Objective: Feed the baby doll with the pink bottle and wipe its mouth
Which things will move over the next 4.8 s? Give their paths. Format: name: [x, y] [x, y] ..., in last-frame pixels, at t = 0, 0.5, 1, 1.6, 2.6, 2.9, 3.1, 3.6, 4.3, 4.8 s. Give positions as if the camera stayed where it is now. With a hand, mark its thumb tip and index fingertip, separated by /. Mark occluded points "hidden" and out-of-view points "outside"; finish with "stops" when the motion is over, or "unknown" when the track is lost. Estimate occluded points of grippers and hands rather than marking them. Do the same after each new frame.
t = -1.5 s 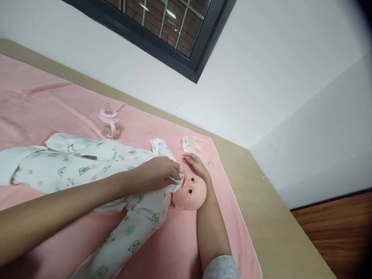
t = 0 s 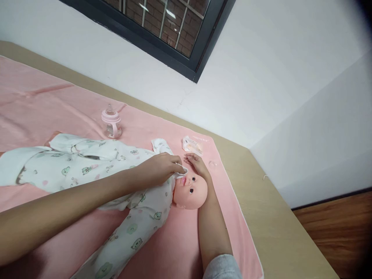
white wipe: [180, 171] [182, 171] [183, 176] [181, 173] [176, 174] [176, 179] [178, 181] [178, 180] [175, 180] [174, 177]
left hand: [169, 168]/[181, 177] [173, 172]/[184, 178] [171, 174]/[185, 183] [175, 173]/[185, 179] [184, 169]/[165, 174] [183, 175]/[175, 180] [180, 183]/[179, 180] [176, 180]/[184, 174] [171, 179]/[178, 182] [170, 175]/[177, 178]

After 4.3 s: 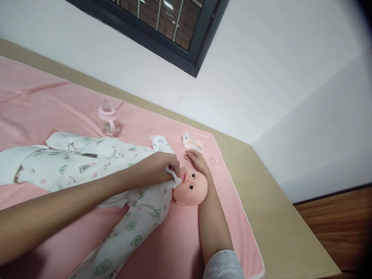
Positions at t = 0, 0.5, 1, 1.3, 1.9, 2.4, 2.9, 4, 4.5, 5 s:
left hand: [170, 176]/[177, 179] [169, 172]/[176, 175] [171, 170]/[179, 172] [173, 169]/[181, 171] [171, 169]/[182, 172] [178, 175]/[186, 178] [176, 174]/[185, 177] [177, 172]/[182, 168] [174, 168]/[180, 161] [183, 168]/[177, 169]

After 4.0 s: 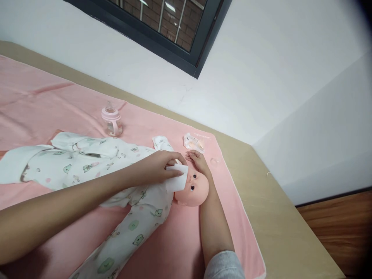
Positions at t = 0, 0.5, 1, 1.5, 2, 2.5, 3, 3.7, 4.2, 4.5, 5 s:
left hand: [179, 172]/[183, 168] [176, 168]/[182, 162] [185, 169]/[179, 169] [189, 174]/[182, 174] [183, 173]/[182, 169] [178, 177]/[183, 175] [179, 178]/[181, 177] [179, 171]/[184, 168] stops

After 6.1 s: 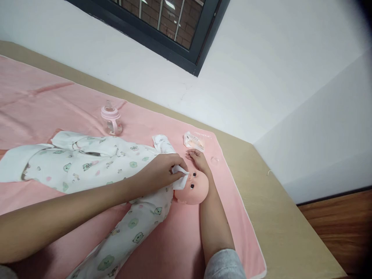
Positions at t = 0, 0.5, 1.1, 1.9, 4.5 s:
white wipe: [181, 177] [181, 178] [181, 168] [171, 146] [194, 139]
left hand: [180, 173]/[185, 173] [181, 173]/[186, 174] [183, 163]/[187, 161] [165, 145]/[176, 142] unknown
right hand: [189, 151]/[188, 152] [189, 151]/[188, 152] [189, 152]/[188, 151] [177, 151]/[175, 150] [212, 158]/[223, 155]

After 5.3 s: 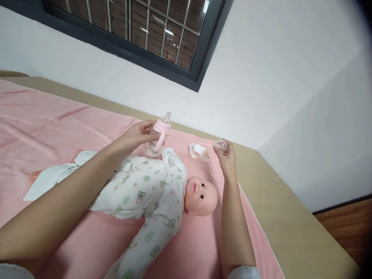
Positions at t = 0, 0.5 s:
pink baby bottle: [158, 136] [177, 150]
clear bottle cap: [220, 146] [205, 143]
left hand: [162, 139]/[164, 125] [178, 158]/[186, 139]
right hand: [215, 147]/[221, 141] [200, 148]/[212, 130]

